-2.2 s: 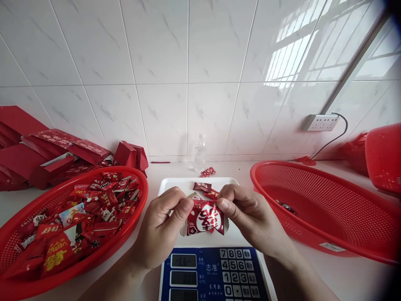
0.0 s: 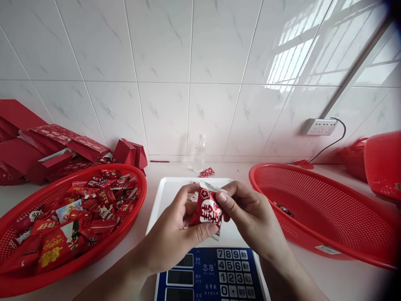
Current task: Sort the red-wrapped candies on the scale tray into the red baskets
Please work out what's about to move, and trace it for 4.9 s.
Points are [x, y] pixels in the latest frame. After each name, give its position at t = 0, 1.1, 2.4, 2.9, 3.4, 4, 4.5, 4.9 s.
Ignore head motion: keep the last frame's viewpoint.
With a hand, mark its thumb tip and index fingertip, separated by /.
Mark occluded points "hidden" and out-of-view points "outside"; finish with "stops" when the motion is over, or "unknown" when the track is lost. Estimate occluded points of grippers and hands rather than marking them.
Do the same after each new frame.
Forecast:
red candy with white circle and white ends: [207, 210] [189, 189] [189, 201] stops
dark red Sweet Sugar candy packet: hidden hidden hidden hidden hidden hidden [150, 185] [210, 215]
dark red Sweet Sugar candy packet: hidden hidden hidden hidden hidden hidden [133, 204] [184, 233]
left hand: [216, 221]/[207, 191] [185, 190]/[184, 185] [138, 202]/[144, 200] [99, 208]/[107, 203] [91, 188]/[101, 186] [118, 213]/[121, 208] [145, 183]/[142, 190] [202, 200]/[194, 215]
right hand: [217, 191]/[225, 208] [224, 185]/[223, 195] [211, 208]/[206, 195] [212, 207]/[205, 196] [213, 206]/[205, 193] [210, 211]/[203, 195] [203, 209]/[195, 200] [214, 211]/[217, 236]

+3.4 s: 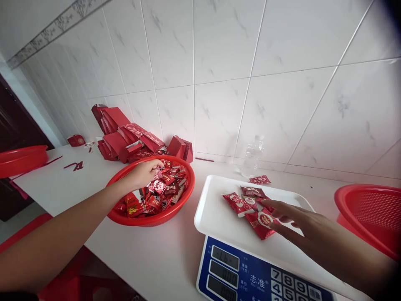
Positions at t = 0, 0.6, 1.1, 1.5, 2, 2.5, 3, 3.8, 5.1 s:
dark red Sweet Sugar candy packet: hidden hidden [205, 175] [277, 219] [261, 204] [182, 177] [173, 184] [168, 197] [230, 215]
dark red Sweet Sugar candy packet: hidden hidden [190, 188] [244, 226] [241, 220] [191, 158] [188, 165] [187, 175] [218, 232]
left hand: [157, 169]/[163, 169] [171, 194]/[173, 191] [201, 173]/[198, 179] [269, 201]/[254, 214] [263, 195]/[257, 207] [181, 148]/[190, 157] [180, 149]/[188, 159] [182, 153]/[175, 190] [233, 215]/[230, 213]
right hand: [271, 216]/[259, 200] [266, 219]/[256, 201] [261, 213]/[248, 203] [285, 216]/[284, 245] [271, 208]/[267, 231] [258, 207]/[253, 188] [244, 216]/[243, 192] outside outside

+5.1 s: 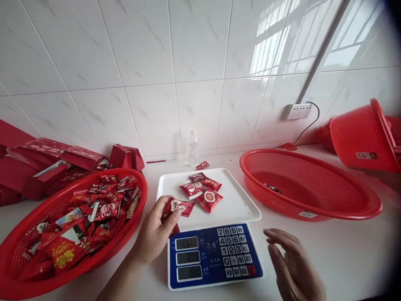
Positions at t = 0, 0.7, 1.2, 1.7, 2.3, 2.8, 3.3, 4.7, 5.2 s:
dark red Sweet Sugar candy packet: [180, 207] [203, 200] [180, 220] [168, 205] [156, 200] [156, 200] [155, 200] [161, 199] [160, 200]
dark red Sweet Sugar candy packet: [174, 227] [155, 216] [172, 233] [168, 228] [158, 219] stops
left hand: [182, 206]/[180, 206] [155, 192]/[162, 191] [174, 208]/[180, 203] [165, 198]/[162, 191] [153, 192]/[148, 187] [152, 193]/[148, 187] [151, 190]/[147, 186] [159, 195]/[158, 192] [155, 195]/[158, 192]
right hand: [266, 243]/[260, 232] [205, 201]/[208, 216] [187, 216]/[192, 235] [198, 203]/[194, 196] [193, 198]/[189, 181] [191, 190]/[188, 177] [210, 194]/[203, 181] [254, 209]/[247, 202] [238, 203]/[237, 193]

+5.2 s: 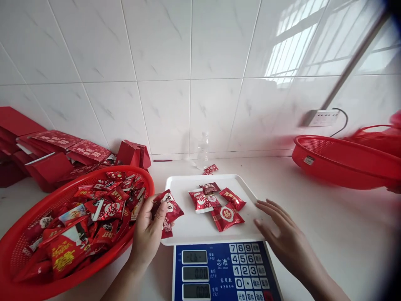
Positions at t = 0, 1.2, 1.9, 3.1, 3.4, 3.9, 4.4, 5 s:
red candy with white circle and white ends: [200, 201] [200, 201] [198, 200] [309, 195] [310, 203] stops
pair of red candies with round logo and gold print: [229, 211] [295, 182] [330, 202] stops
pair of small dark red candies: [211, 192] [211, 192] [216, 200] hidden hidden hidden hidden hidden
dark red Sweet Sugar candy packet: [169, 207] [169, 207] [169, 207] [170, 209] [178, 214] [206, 209] [233, 206] [233, 206]
dark red Sweet Sugar candy packet: [166, 229] [167, 231] [169, 233] [170, 234] [166, 231] [171, 228] [169, 221] [214, 209]
left hand: [164, 201]/[166, 196] [165, 201]/[165, 195] [167, 202]/[166, 196] [168, 204]/[167, 197] [178, 214]/[173, 209] [182, 221]/[180, 210] [170, 214]/[171, 201] [212, 205]/[213, 183]
right hand: [256, 218]/[253, 205] [288, 184]/[283, 176] [196, 219]/[188, 194] [300, 187]/[300, 181] [225, 218]/[216, 201] [211, 202]/[207, 204] [243, 185]/[232, 169] [263, 190]/[247, 174]

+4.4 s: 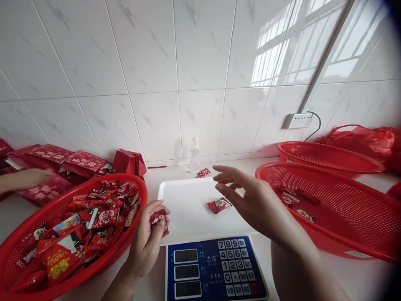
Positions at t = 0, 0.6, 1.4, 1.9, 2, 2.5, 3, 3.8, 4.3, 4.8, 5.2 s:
dark red Sweet Sugar candy packet: [159, 221] [201, 208] [195, 212] stops
red candy with white circle and white ends: hidden hidden hidden hidden hidden [106, 199] [177, 205] [201, 207] [215, 212] [209, 213] [209, 213]
left hand: [161, 216]/[162, 204] [201, 206]/[202, 186] [181, 205]/[181, 190] [113, 226]/[120, 210] [111, 225]/[120, 213] [107, 202]/[114, 193] [184, 205]/[173, 189] [201, 209]/[204, 200] [236, 227]/[231, 207] [158, 186]/[159, 176] [124, 222]/[127, 207]
right hand: [220, 184]/[212, 171] [236, 188]/[224, 175] [227, 200]/[219, 191] [228, 201]/[219, 186] [229, 201]/[219, 187] [231, 203]/[220, 188] [206, 205]/[200, 202] [220, 184]/[215, 182] [228, 181]/[220, 177] [232, 180]/[224, 176] [228, 185]/[222, 180]

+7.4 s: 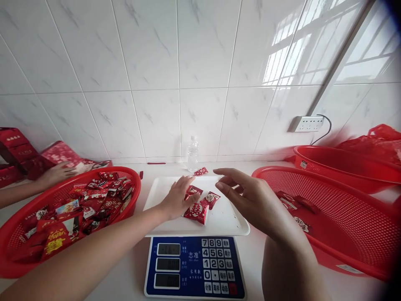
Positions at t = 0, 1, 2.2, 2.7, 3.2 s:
red candy with dark and white label: hidden hidden hidden [106, 220] [153, 168]
left hand: [202, 192]/[195, 178] [181, 167]/[188, 167] unknown
right hand: [218, 183]/[211, 176] [219, 185]/[210, 176] [138, 218]/[132, 214] [97, 229]/[105, 224] [157, 172]/[158, 168]

